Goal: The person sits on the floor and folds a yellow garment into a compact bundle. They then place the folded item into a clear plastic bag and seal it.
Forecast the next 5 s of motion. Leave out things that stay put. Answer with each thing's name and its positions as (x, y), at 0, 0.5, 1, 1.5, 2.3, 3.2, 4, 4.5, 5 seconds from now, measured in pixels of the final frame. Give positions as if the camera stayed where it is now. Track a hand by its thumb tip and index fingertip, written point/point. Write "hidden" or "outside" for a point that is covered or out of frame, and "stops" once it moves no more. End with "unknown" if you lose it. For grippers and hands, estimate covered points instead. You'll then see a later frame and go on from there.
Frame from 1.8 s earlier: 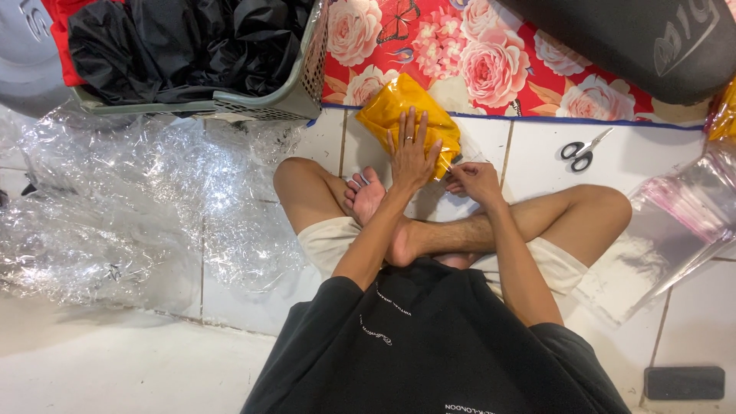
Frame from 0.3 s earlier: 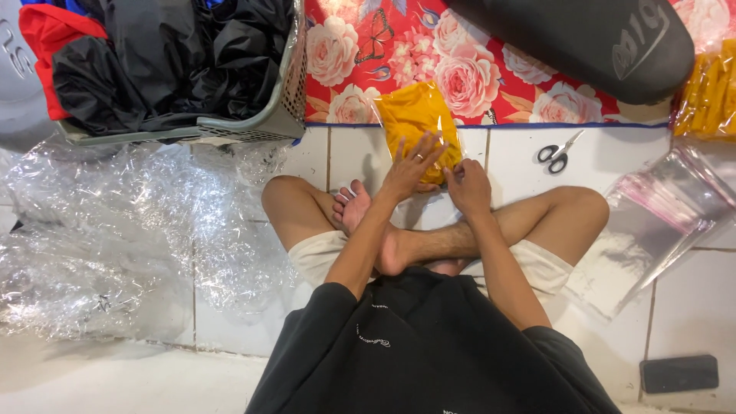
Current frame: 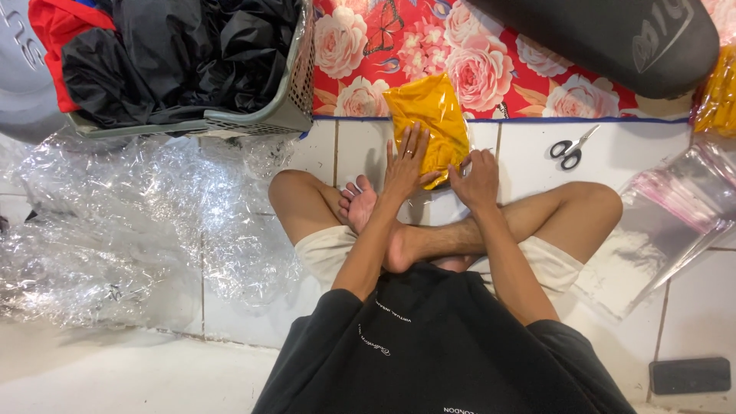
left hand: (443, 172)/(428, 130) (421, 157)/(417, 128) (417, 114)/(403, 91) (418, 113)/(401, 88) (431, 139)/(419, 117) (423, 138)/(408, 115) (423, 140)/(408, 115) (423, 147)/(409, 118) (423, 138)/(407, 115)
right hand: (452, 164)/(465, 164) (427, 137)/(431, 110) (425, 139)/(437, 111) (425, 139)/(438, 110) (430, 136)/(440, 111) (430, 135)/(439, 109) (429, 133)/(435, 106) (390, 123)/(393, 87) (423, 104)/(429, 77)

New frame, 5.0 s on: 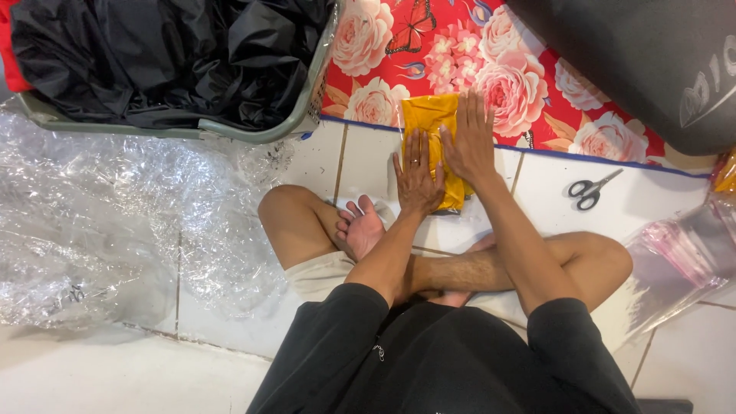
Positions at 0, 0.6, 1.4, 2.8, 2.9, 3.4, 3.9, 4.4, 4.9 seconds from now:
yellow garment in clear plastic bag: (436, 152) (437, 150) (442, 171) (439, 158) (436, 158) (435, 155) (432, 164) (432, 162) (430, 149)
left hand: (439, 162)/(426, 134) (437, 159)/(429, 139) (443, 221)/(442, 191) (450, 217)/(449, 213) (449, 217)/(449, 213) (439, 214)/(442, 205) (416, 197)/(398, 185) (425, 207)/(402, 184) (422, 204)/(431, 198)
right hand: (446, 126)/(456, 96) (446, 128)/(456, 109) (443, 253)/(445, 241) (451, 199)/(449, 198) (456, 197)/(458, 194) (455, 199)/(457, 206) (470, 210)/(500, 200) (466, 224)/(470, 208) (454, 199)/(457, 196)

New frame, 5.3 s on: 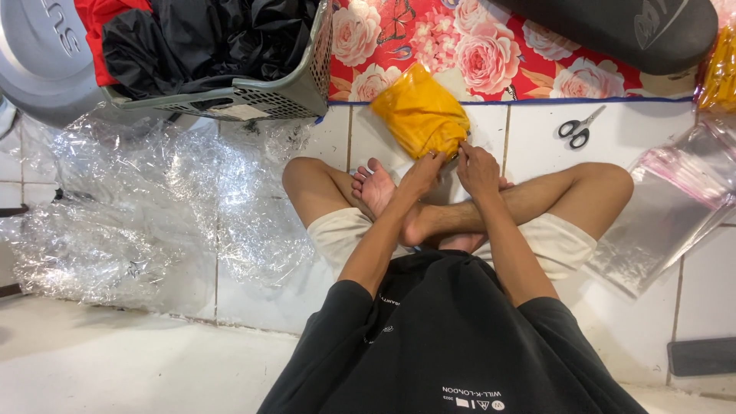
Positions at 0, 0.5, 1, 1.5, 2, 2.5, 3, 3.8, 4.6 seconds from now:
yellow garment in clear plastic bag: (422, 114) (436, 140) (444, 146) (445, 147) (443, 144) (446, 129) (442, 128) (445, 127) (430, 108)
left hand: (439, 175)/(443, 163) (405, 138)/(400, 131) (406, 132)/(392, 130) (414, 134)/(399, 129) (394, 130)/(392, 130) (400, 133)/(397, 135) (399, 132)/(396, 137) (404, 130)/(391, 133) (434, 161)/(455, 140)
right hand: (459, 150)/(460, 144) (477, 146)/(492, 121) (491, 151)/(495, 136) (484, 144)/(493, 138) (486, 145)/(495, 145) (485, 139)/(494, 144) (481, 145)/(498, 138) (502, 128)/(494, 139) (497, 135)/(495, 147)

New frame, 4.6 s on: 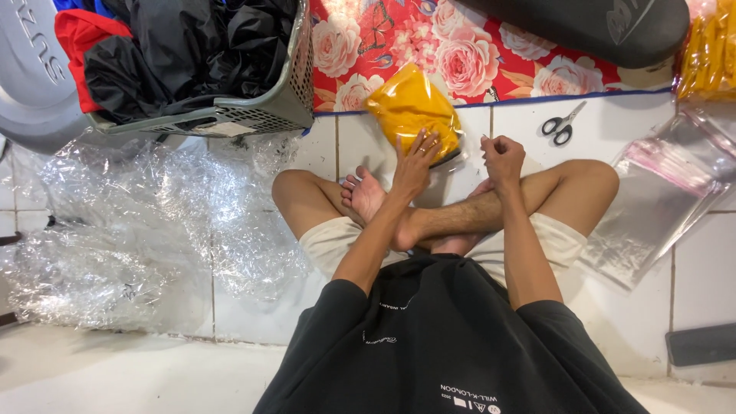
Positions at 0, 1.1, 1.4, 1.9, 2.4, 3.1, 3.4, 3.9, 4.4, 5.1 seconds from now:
left hand: (423, 167)/(441, 145) (408, 155)/(415, 148) (411, 156)/(415, 147) (402, 157)/(404, 148) (397, 162)/(397, 154) (412, 169)/(396, 154) (422, 172)/(415, 152) (425, 164)/(419, 153) (416, 157)/(417, 157) (411, 167)/(408, 168)
right hand: (483, 138)/(481, 150) (455, 156)/(457, 137) (456, 158)/(462, 132) (409, 118)/(422, 97) (408, 119)/(424, 100) (395, 121)/(403, 97) (428, 98)/(422, 87) (446, 170)/(454, 152) (456, 170)/(456, 161) (408, 126)/(419, 104)

